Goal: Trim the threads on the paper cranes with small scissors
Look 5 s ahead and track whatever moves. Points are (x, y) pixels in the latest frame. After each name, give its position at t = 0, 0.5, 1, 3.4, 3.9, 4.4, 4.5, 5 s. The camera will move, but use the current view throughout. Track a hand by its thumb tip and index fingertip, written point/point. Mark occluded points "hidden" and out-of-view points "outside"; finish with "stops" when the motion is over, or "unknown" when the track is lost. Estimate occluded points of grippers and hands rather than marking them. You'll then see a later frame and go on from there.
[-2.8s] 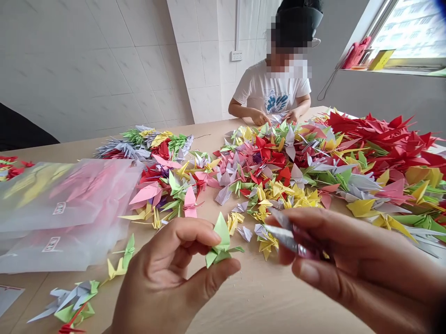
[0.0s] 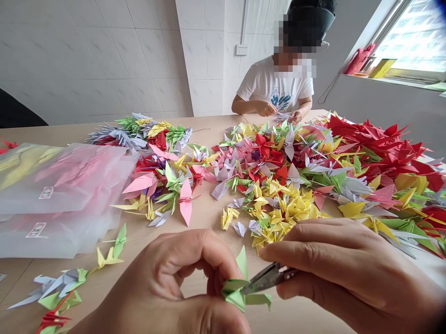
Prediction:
small metal thread scissors: (268, 277) (269, 272) (268, 277) (256, 295) (256, 297) (256, 300) (256, 301) (258, 305)
light green paper crane: (240, 290) (239, 290) (239, 289) hidden hidden (83, 283) stops
left hand: (241, 327)/(233, 294) (245, 333)/(237, 298) outside/(236, 300) unknown
right hand: (283, 283)/(262, 260) (285, 276)/(267, 258) (283, 279)/(266, 262) (261, 309)/(260, 305) (262, 318)/(258, 307) (264, 326)/(254, 310) (264, 328)/(255, 311) (262, 333)/(249, 314)

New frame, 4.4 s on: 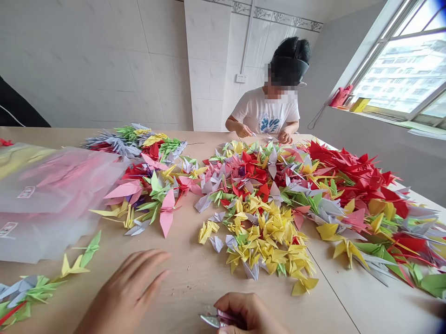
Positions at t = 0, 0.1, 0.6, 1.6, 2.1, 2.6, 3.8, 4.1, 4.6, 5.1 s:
small metal thread scissors: (217, 319) (218, 320) (220, 326) (218, 329) (216, 326) (251, 239) (225, 242) (228, 245) (230, 251) (230, 260)
yellow paper crane: (206, 232) (206, 232) (206, 232) (210, 223) (211, 221) (218, 236) (198, 255) (199, 262) (198, 274) (186, 282)
left hand: (172, 273)/(177, 252) (188, 258)/(191, 238) (198, 220)/(201, 212) (206, 229)/(211, 225) (207, 224)/(210, 226) (207, 243)/(214, 240) (198, 262)/(198, 249) (196, 256)/(207, 247) (189, 267)/(190, 275) (182, 245)/(181, 264)
right hand: outside/(216, 333) outside/(216, 333) outside outside outside (233, 236)/(232, 230) (204, 252)/(212, 247) (202, 256)/(213, 252) (203, 263)/(213, 257) (197, 277)/(212, 262)

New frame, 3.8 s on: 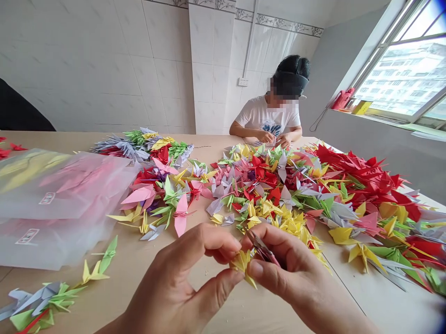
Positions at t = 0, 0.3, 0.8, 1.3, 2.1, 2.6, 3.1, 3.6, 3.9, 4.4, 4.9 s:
small metal thread scissors: (263, 250) (265, 252) (268, 258) (273, 268) (284, 281) (282, 280) (280, 281) (280, 285) (257, 285) (255, 281) hidden
yellow paper crane: (243, 263) (247, 270) (250, 285) (243, 297) (250, 279) (249, 277) (247, 279) (216, 245) (222, 253) (223, 257) (224, 260)
left hand: (237, 269)/(240, 257) (236, 264)/(250, 255) (232, 275)/(238, 284) (222, 253)/(228, 272) (241, 283)/(246, 285) (246, 275)/(244, 276) (244, 277)/(242, 284) (212, 250)/(205, 247) (214, 264)/(219, 261) (206, 271)/(221, 266) (206, 274)/(223, 271)
right hand: (247, 260)/(247, 254) (242, 264)/(248, 259) (245, 271)/(249, 264) (245, 285)/(252, 270) (249, 281)/(259, 289) (250, 280)/(259, 286) (247, 284)/(255, 287) (269, 319)/(254, 288) (245, 299)/(246, 298) (254, 291)/(250, 273) unknown

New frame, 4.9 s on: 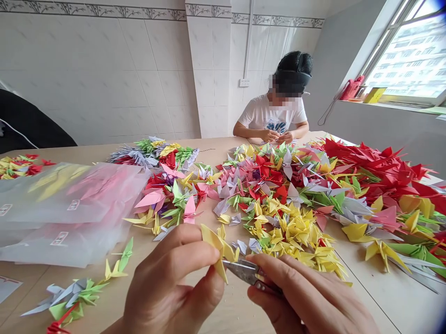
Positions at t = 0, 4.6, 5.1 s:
yellow paper crane: (220, 250) (221, 258) (221, 260)

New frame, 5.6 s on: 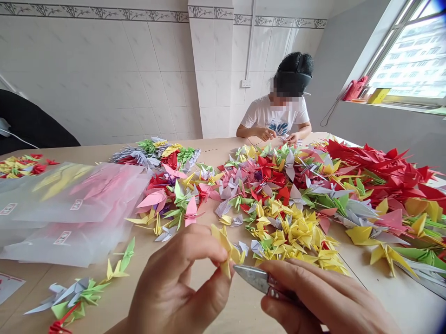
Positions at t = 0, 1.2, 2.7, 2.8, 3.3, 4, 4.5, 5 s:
small metal thread scissors: (265, 282) (267, 267) (270, 278) (270, 278) (273, 278) (290, 255) (292, 251) (289, 247)
yellow paper crane: (228, 251) (242, 256) (244, 266) (243, 266) (244, 267) (246, 262) (243, 260) (247, 260)
left hand: (224, 266)/(230, 264) (224, 264)/(235, 257) (225, 269)/(237, 270) (224, 268)/(235, 270) (225, 270)/(236, 271) (230, 275)/(240, 268) (234, 266)/(240, 271) (240, 266)/(252, 263)
right hand: (277, 291)/(268, 283) (279, 276)/(266, 261) (277, 283)/(266, 273) (277, 285)/(266, 274) (279, 288)/(268, 269) (294, 273)/(286, 245) (288, 262)/(283, 239) (287, 258)/(280, 238)

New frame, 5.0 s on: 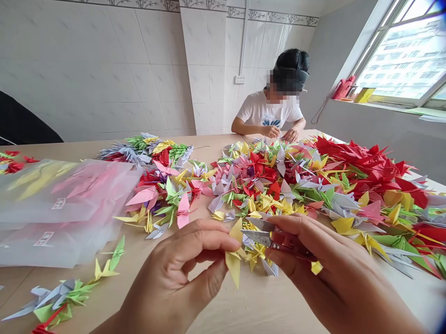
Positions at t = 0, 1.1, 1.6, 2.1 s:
small metal thread scissors: (275, 238) hidden (259, 296) (270, 266)
yellow paper crane: (235, 251) hidden hidden (112, 298)

